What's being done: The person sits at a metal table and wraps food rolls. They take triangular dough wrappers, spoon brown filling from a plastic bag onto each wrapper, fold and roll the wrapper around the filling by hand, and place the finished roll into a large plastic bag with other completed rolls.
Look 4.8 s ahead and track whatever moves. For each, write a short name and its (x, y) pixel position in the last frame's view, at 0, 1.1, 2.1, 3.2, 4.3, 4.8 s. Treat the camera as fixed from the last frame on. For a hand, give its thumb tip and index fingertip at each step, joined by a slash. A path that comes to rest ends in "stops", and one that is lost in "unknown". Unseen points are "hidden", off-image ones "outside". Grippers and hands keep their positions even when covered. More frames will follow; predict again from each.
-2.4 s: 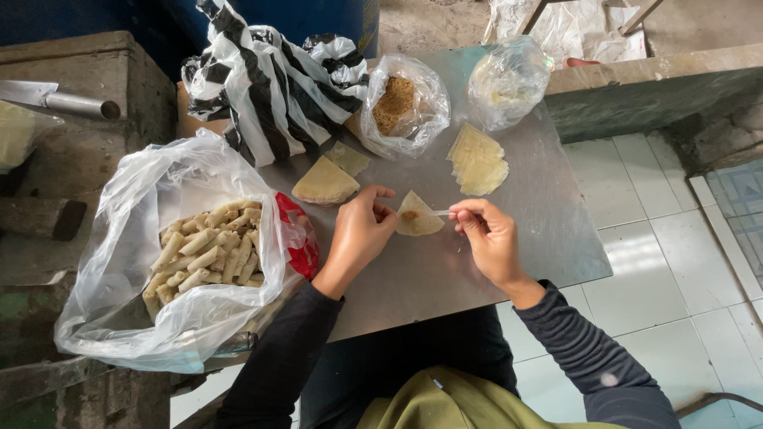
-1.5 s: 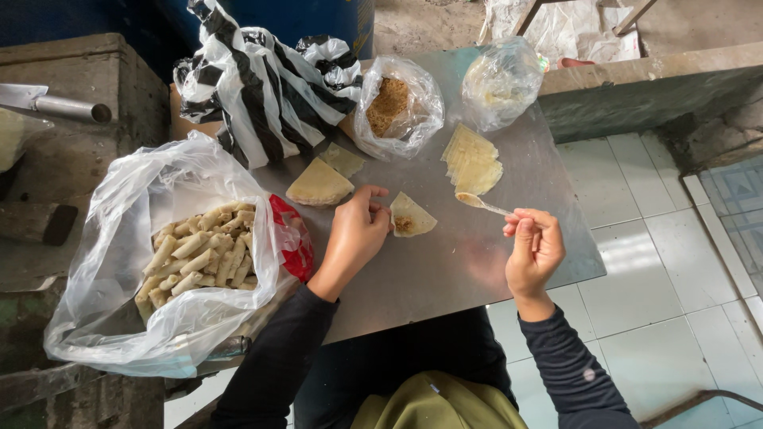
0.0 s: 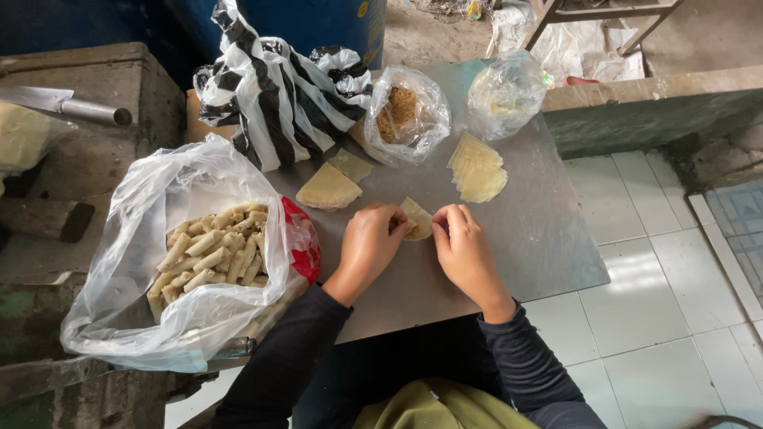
triangular dough wrapper: (414, 220) (415, 215) (411, 200) (406, 201) (322, 173) hidden
left hand: (406, 224)/(401, 221) (408, 220)/(404, 215) (408, 208)/(404, 201) (402, 204)/(396, 203) (325, 191)/(311, 189) (291, 197)/(274, 177)
right hand: (435, 223)/(439, 219) (420, 220)/(416, 215) (415, 202)/(423, 196) (413, 201)/(419, 195) (479, 178)/(484, 163) (497, 163)/(491, 157)

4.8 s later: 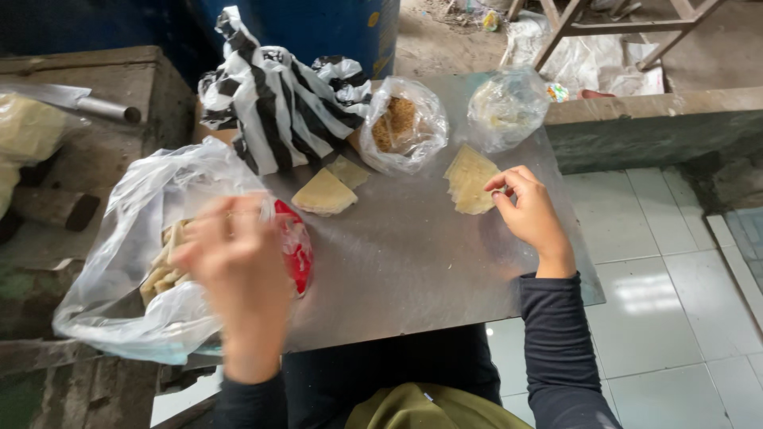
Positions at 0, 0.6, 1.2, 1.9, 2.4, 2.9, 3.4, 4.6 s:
triangular dough wrapper: hidden hidden hidden hidden hidden (418, 213) (397, 226) (389, 239)
triangular dough wrapper: hidden hidden hidden (491, 174) (484, 181) (457, 187) (472, 191) hidden
left hand: (278, 224)/(262, 204) (450, 209)/(446, 207) (454, 209)/(453, 207) (455, 210)/(469, 201) (457, 174)/(467, 188) (397, 212)/(399, 211) (386, 227)/(377, 223) (369, 241)/(364, 229)
right hand: (496, 195)/(489, 188) (524, 202)/(509, 192) (480, 219)/(478, 209) (508, 170)/(507, 168) (492, 174)/(490, 171) (468, 182)/(465, 180) (480, 189)/(481, 185) (408, 241)/(409, 233)

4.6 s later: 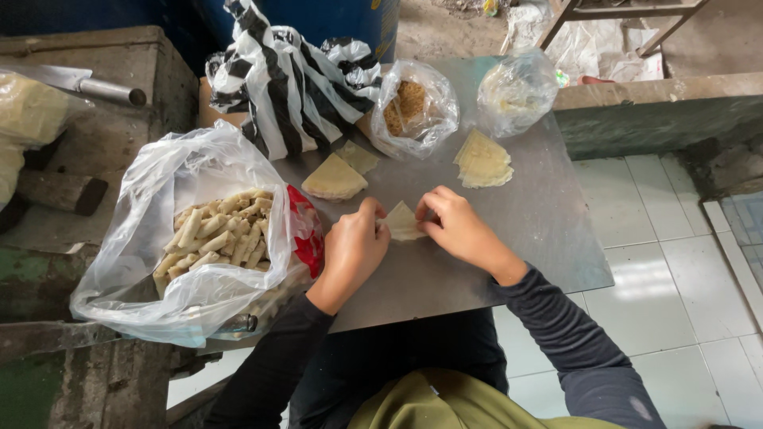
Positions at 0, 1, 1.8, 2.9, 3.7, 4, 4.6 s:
small clear plastic spoon: (398, 113) hidden (409, 95) (427, 229) (414, 253) (428, 252) (416, 114)
left hand: (384, 224)/(378, 212) (376, 226)/(365, 215) (376, 228)/(359, 216) (372, 235)/(369, 224) (373, 236)/(373, 224) (367, 230)/(374, 220) (381, 236)/(379, 220)
right hand: (421, 224)/(422, 217) (386, 132)/(388, 109) (412, 83)/(412, 86) (467, 225)/(454, 224) (434, 273)/(428, 265) (453, 274)/(448, 266) (423, 127)/(432, 107)

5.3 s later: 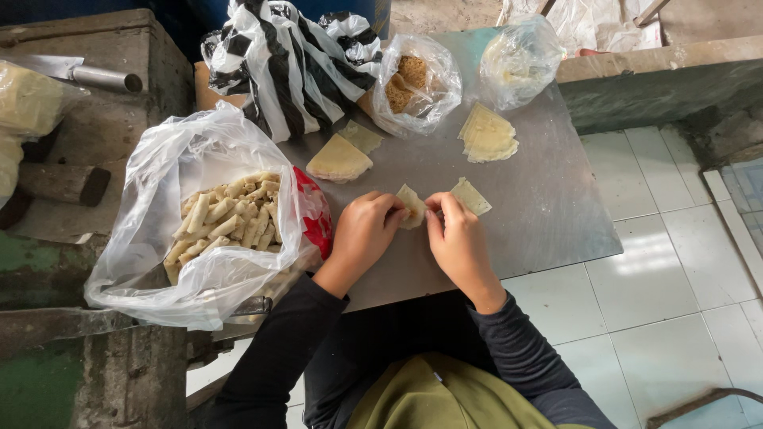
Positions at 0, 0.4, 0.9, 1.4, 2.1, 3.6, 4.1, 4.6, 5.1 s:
small clear plastic spoon: (411, 89) (411, 89) (411, 89) (411, 89) (411, 89) (411, 89) (411, 89) (420, 70) (450, 118)
triangular dough wrapper: (409, 207) (405, 206) (406, 201) (407, 204) (411, 202) (368, 157) hidden hidden hidden
triangular dough wrapper: (469, 198) (469, 198) (469, 198) (469, 198) (469, 198) (447, 200) (428, 213) stops
left hand: (404, 213)/(400, 208) (397, 225)/(398, 212) (395, 212)/(395, 209) (396, 205)/(398, 204) (405, 207)/(400, 199) (363, 168)/(353, 171) (342, 214)/(335, 213) (404, 209)/(401, 204) (404, 224)/(390, 201)
right hand: (429, 211)/(431, 203) (418, 221)/(412, 197) (408, 219)/(408, 211) (413, 209)/(416, 202) (418, 206)/(422, 201) (446, 197)/(447, 194) (425, 115)/(432, 86) (435, 38)/(427, 54) (501, 100)/(486, 111)

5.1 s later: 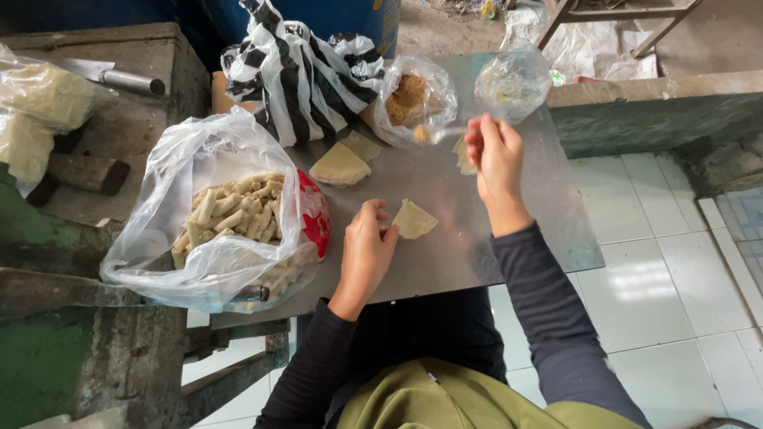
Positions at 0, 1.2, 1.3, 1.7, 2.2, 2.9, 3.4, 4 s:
small clear plastic spoon: (442, 132) (462, 162) (448, 113) (409, 115) (409, 115) hidden hidden hidden
left hand: (395, 226)/(383, 204) (400, 229)/(395, 215) (405, 230)/(397, 219) (407, 237)/(405, 236) (405, 239)/(404, 237) (401, 220)/(400, 217) (397, 218)/(393, 216) (395, 198)/(381, 186)
right hand: (488, 117)/(474, 126) (506, 173)/(488, 170) (480, 119)/(466, 112) (432, 219)/(438, 208) (419, 233)/(421, 220) (414, 218)/(416, 211) (413, 216)/(418, 210) (409, 196)/(418, 181)

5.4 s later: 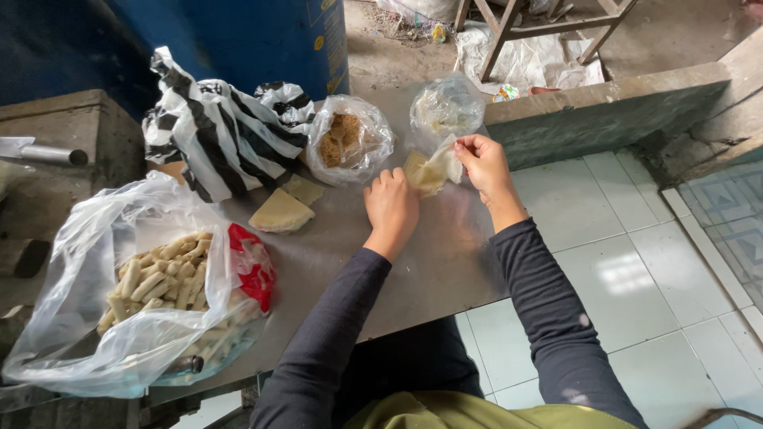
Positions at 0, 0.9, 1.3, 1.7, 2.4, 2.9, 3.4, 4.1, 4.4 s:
small clear plastic spoon: hidden hidden hidden hidden (350, 132) (361, 241) (360, 258) (339, 163) (340, 172)
triangular dough wrapper: hidden (369, 241) (354, 247) (349, 249) stops
triangular dough wrapper: (447, 160) (413, 241) (392, 247) (369, 254) (324, 267) stops
left hand: (417, 189)/(401, 181) (356, 254)/(347, 238) (339, 257)/(327, 239) (334, 256)/(319, 237) (328, 260)/(318, 244) (328, 262)/(320, 245) (330, 259)/(322, 243) (343, 264)/(336, 251) (343, 263)/(335, 252)
right hand: (453, 141)/(450, 141) (426, 219)/(422, 206) (340, 168)/(333, 148) (336, 110)/(338, 109) (389, 117)/(376, 120) (397, 226)/(386, 230) (403, 262)/(384, 260) (358, 157)/(367, 132) (375, 186)/(380, 176)

